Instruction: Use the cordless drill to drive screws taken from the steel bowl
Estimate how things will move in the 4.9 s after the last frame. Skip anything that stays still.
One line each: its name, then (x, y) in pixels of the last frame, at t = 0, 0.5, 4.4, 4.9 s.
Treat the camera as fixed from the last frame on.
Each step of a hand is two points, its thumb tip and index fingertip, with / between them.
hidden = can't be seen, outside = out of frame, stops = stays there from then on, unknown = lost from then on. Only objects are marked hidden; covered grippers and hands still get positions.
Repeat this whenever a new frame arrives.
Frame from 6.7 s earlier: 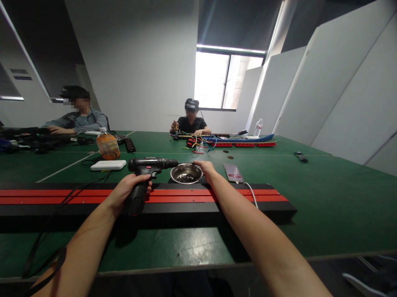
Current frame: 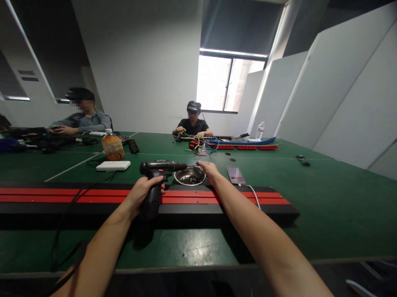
black cordless drill: (154, 177) (153, 178) (188, 151) (194, 150)
left hand: (165, 178)/(164, 183) (164, 178)/(163, 182) (186, 158)/(180, 149) (190, 153)/(183, 148)
right hand: (197, 161)/(196, 164) (196, 163)/(196, 165) (193, 172)/(196, 175) (187, 173)/(195, 172)

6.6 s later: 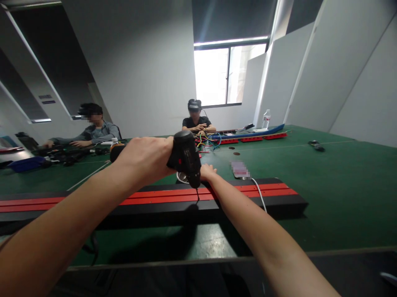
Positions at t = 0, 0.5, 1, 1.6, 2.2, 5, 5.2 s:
black cordless drill: (179, 153) (151, 156) (154, 175) (154, 178) (154, 178) (194, 149) (190, 149)
left hand: (179, 165)/(176, 150) (160, 169)/(158, 165) (161, 173)/(162, 176) (162, 177)/(162, 180) (162, 177)/(163, 180) (188, 159)/(186, 150) (188, 159)/(184, 149)
right hand: (188, 178)/(196, 170) (194, 178)/(198, 172) (195, 173)/(197, 174) (200, 160)/(199, 161) (200, 160)/(200, 161) (190, 169)/(196, 166) (188, 173)/(195, 166)

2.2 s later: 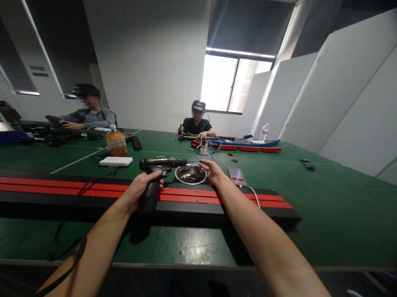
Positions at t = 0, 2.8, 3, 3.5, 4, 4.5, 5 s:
black cordless drill: (154, 173) (203, 149) (199, 148) (193, 150) (161, 152) (157, 172) (153, 176)
left hand: (162, 173)/(162, 177) (196, 158)/(195, 149) (195, 159)/(193, 148) (189, 161)/(187, 146) (162, 166)/(165, 154) (167, 173)/(164, 177) (162, 176)/(162, 182)
right hand: (201, 162)/(200, 162) (190, 169)/(195, 167) (187, 173)/(194, 167) (186, 178)/(191, 169) (190, 178)/(195, 173) (188, 182)/(191, 176) (191, 178)/(192, 177)

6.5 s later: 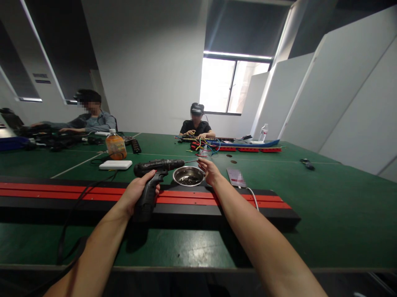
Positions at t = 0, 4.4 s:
black cordless drill: (150, 177) (145, 157)
left hand: (157, 173)/(160, 186) (158, 169)/(151, 168)
right hand: (199, 159)/(195, 161) (188, 180)/(192, 178)

